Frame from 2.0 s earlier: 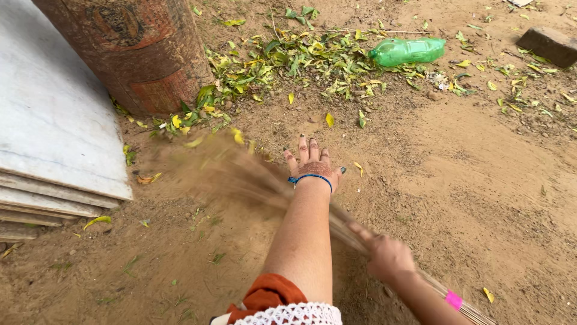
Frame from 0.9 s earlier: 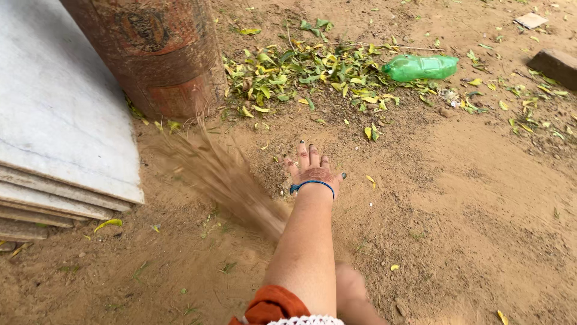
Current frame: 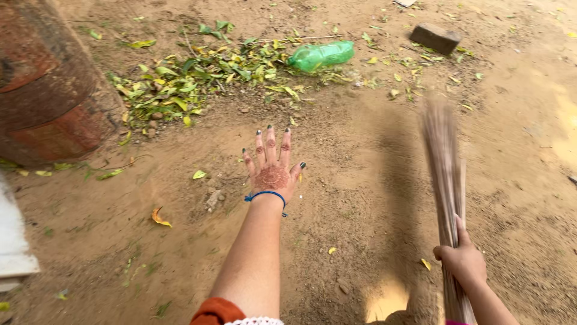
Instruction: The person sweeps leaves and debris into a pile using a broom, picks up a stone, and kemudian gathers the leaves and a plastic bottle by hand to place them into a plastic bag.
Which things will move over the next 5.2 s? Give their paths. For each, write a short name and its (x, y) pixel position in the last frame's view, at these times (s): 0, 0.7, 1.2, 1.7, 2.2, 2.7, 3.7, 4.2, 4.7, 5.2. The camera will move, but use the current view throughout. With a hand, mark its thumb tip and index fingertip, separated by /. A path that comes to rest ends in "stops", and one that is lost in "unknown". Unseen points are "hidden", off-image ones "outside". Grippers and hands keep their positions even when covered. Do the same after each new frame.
stick broom with pink band: (449, 208) (328, 137) (487, 150) (489, 204) (556, 170) (498, 139) (387, 107) (497, 104) (447, 61) (349, 77)
green plastic bottle: (321, 56) (321, 56) (321, 56) (321, 56) (321, 56) (400, 52) (276, 13) (260, 21) (260, 21) (271, 12)
pile of green and yellow leaves: (203, 77) (203, 77) (203, 77) (203, 77) (203, 77) (317, 72) (236, 54) (243, 68) (243, 68) (236, 58)
long thin twig: (302, 39) (302, 39) (302, 39) (302, 39) (302, 39) (302, 39) (302, 39) (302, 39) (302, 39) (293, 18)
left hand: (301, 165)/(286, 131) (323, 147)/(297, 154) (436, 164)/(431, 138) (388, 188)/(374, 152) (447, 166)/(432, 130) (443, 145)/(437, 109) (354, 72)/(341, 52) (339, 61)/(325, 42) (354, 73)/(342, 54) (332, 92)/(318, 75)
right hand: (439, 254)/(459, 217) (337, 175)/(366, 130) (495, 209)/(503, 201) (486, 247)/(500, 240) (545, 201)/(559, 199) (563, 186)/(543, 162) (448, 134)/(436, 116) (492, 130)/(503, 132) (476, 93)/(471, 76) (379, 99)/(365, 88)

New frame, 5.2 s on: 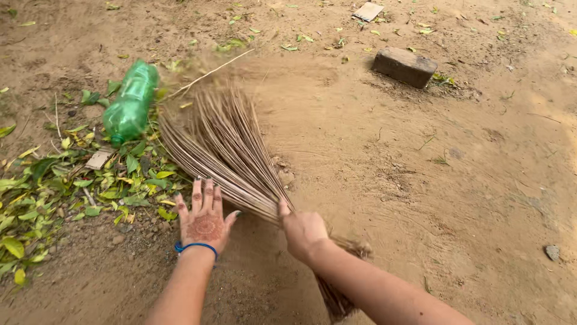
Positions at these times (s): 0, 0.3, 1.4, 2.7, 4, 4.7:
stick broom with pink band: (257, 190) (354, 170) (505, 126) (475, 120) (458, 62) (482, 76)
green plastic bottle: (132, 103) (89, 120) (89, 120) hidden hidden hidden
pile of green and yellow leaves: (81, 181) (108, 173) (108, 173) hidden hidden hidden
left hand: (236, 213)/(215, 186) (222, 210)/(199, 184) (405, 134)/(383, 95) (443, 81)/(429, 55) (368, 44)/(356, 28) (441, 36)/(433, 17)
right hand: (302, 225)/(285, 200) (386, 219)/(375, 175) (529, 181)/(540, 137) (474, 147)/(484, 132) (482, 87)/(483, 69) (484, 92)/(491, 80)

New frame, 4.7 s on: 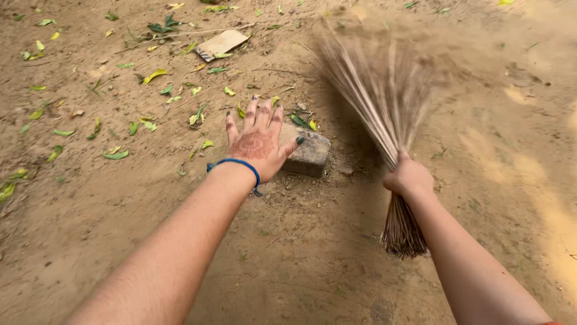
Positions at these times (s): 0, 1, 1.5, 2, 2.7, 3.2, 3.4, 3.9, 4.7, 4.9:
stick broom with pink band: (392, 140) (356, 132) (356, 132) (356, 132) (356, 132) (333, 150) (289, 157) (278, 175) (202, 194) (188, 185)
dark stone brick: (302, 151) (302, 151) (282, 147) (313, 168) (496, 217) stops
left hand: (295, 146)/(278, 108) (276, 162)/(257, 130) (274, 158)/(240, 133) (290, 162)/(272, 148) (379, 195)/(358, 167) (335, 194)/(314, 173) (309, 182)/(275, 166) (256, 255)/(238, 190) (169, 240)/(167, 203) (180, 214)/(168, 175)
right hand: (396, 179)/(403, 152) (298, 174)/(295, 122) (294, 177)/(295, 128) (326, 204)/(323, 149) (470, 212)/(480, 194) (342, 216)/(359, 212) (276, 234)/(296, 227) (271, 181)/(262, 189) (358, 156)/(381, 163) (306, 142)/(327, 140)

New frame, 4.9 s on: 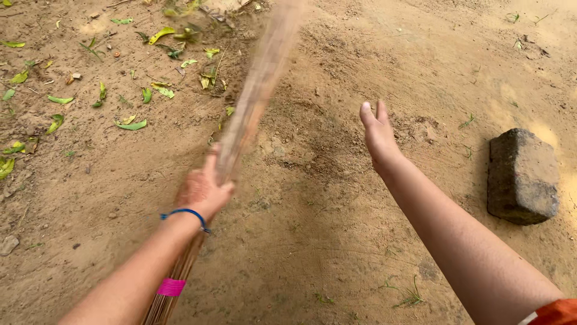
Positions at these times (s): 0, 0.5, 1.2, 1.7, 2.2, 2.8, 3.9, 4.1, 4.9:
stick broom with pink band: (230, 153) (152, 163) (166, 164) (342, 113) (281, 162) (273, 129) (260, 61) outside (307, 28)
flat cardboard piece: (225, 6) (225, 6) (225, 6) (225, 6) (225, 6) (225, 6) outside outside outside
left hand: (229, 184)/(211, 143) (150, 196)/(125, 170) (178, 178)/(153, 162) (276, 128)/(245, 102) (249, 159)/(222, 124) (213, 124)/(182, 94) (252, 58)/(222, 28) (272, 45)/(244, 13) (285, 42)/(258, 18)
right hand: (363, 105)/(375, 103) (382, 96)/(415, 86) (304, 107)/(330, 82) (342, 153)/(355, 132) (307, 198)/(305, 182) (302, 162)/(298, 144) (307, 55)/(284, 44) (426, 44)/(427, 31) (345, 35)/(330, 25)

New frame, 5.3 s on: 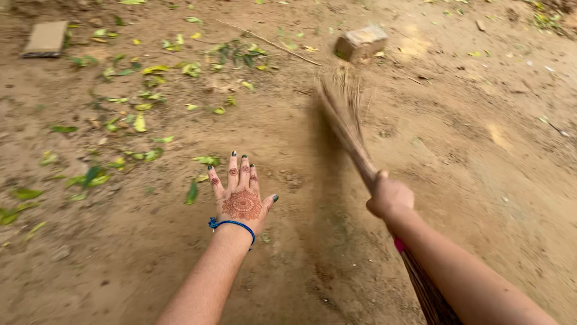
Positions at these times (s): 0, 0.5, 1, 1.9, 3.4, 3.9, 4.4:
stick broom with pink band: (370, 176) (229, 160) (132, 262) (76, 278) (232, 161) (289, 188) (289, 164)
left hand: (273, 196)/(251, 164) (139, 243)/(108, 213) (107, 259)/(74, 232) (95, 254)/(51, 236) (132, 221)/(89, 198) (158, 215)/(119, 191) (165, 213)/(129, 189)
right hand: (377, 200)/(383, 181) (260, 184)/(248, 157) (170, 314)/(167, 274) outside/(134, 303) (262, 195)/(256, 165) (303, 212)/(304, 194) (320, 185)/(310, 162)

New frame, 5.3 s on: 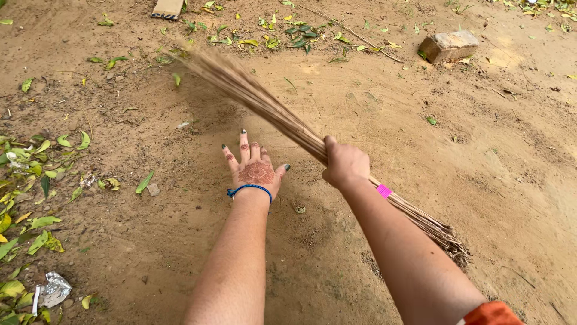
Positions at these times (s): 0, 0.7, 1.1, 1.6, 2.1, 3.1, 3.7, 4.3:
stick broom with pink band: (311, 144) (367, 92) (514, 122) (495, 174) outside outside (402, 161) outside
left hand: (286, 165)/(260, 146) (374, 168)/(368, 148) (414, 159)/(415, 132) (461, 173)/(462, 143) (505, 193)/(510, 159) (482, 171)/(493, 143) (474, 156)/(481, 126) (489, 180)/(500, 151)
right hand: (335, 167)/(331, 151) (358, 121)/(389, 97) (512, 151)/(530, 121) (515, 192)/(502, 177) outside outside (477, 211)/(457, 185) outside

